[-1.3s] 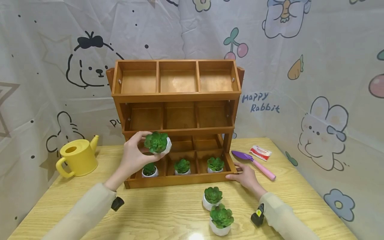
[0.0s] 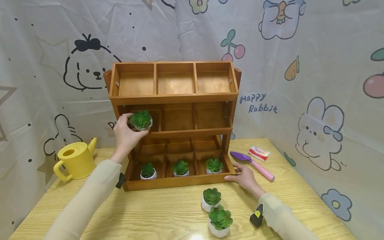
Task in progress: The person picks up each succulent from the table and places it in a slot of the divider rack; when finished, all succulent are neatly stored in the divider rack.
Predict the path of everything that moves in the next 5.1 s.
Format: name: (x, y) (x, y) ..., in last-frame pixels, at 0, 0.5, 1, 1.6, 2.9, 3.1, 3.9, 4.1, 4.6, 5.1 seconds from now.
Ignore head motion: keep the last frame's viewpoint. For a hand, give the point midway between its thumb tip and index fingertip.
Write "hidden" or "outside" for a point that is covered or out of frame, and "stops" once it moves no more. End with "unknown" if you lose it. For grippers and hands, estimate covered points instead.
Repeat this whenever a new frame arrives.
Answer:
left hand: (143, 122) (143, 123) (145, 124) (144, 124) (143, 121) (142, 120) (178, 151) (188, 161) (204, 188) (210, 195)

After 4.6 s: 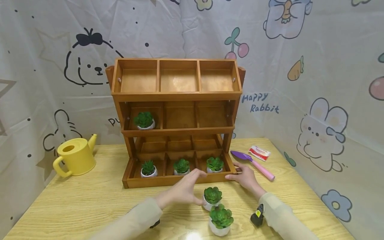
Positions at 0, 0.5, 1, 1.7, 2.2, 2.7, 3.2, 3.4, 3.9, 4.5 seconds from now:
green succulent in white pot: (212, 198) (212, 197) (212, 197) (212, 197) (206, 185) (197, 163) (186, 140) (181, 134) (181, 126) (183, 121)
left hand: (206, 186) (211, 194) (212, 197) (212, 197) (208, 185) (199, 162) (189, 139) (185, 133) (183, 124) (185, 120)

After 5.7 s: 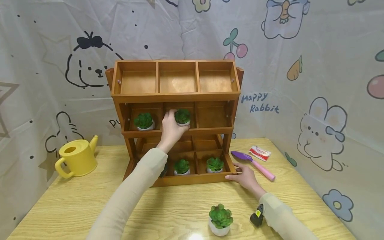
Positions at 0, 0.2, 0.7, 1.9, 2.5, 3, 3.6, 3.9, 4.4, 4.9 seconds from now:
left hand: (184, 118) (184, 118) (184, 120) (182, 120) (184, 125) (202, 165) (210, 206) (213, 211) (218, 213) (219, 216)

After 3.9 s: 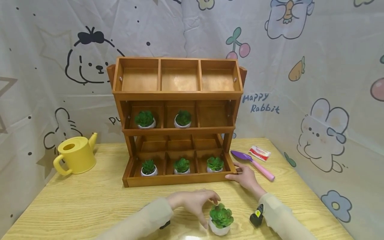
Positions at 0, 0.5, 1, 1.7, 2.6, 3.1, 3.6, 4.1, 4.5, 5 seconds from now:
green succulent in white pot: (221, 219) (221, 220) (221, 219) (221, 219) (220, 212) (219, 194) (215, 170) (216, 159) (216, 151) (213, 143)
left hand: (214, 210) (218, 213) (219, 215) (219, 218) (220, 211) (220, 192) (215, 169) (216, 158) (216, 150) (214, 143)

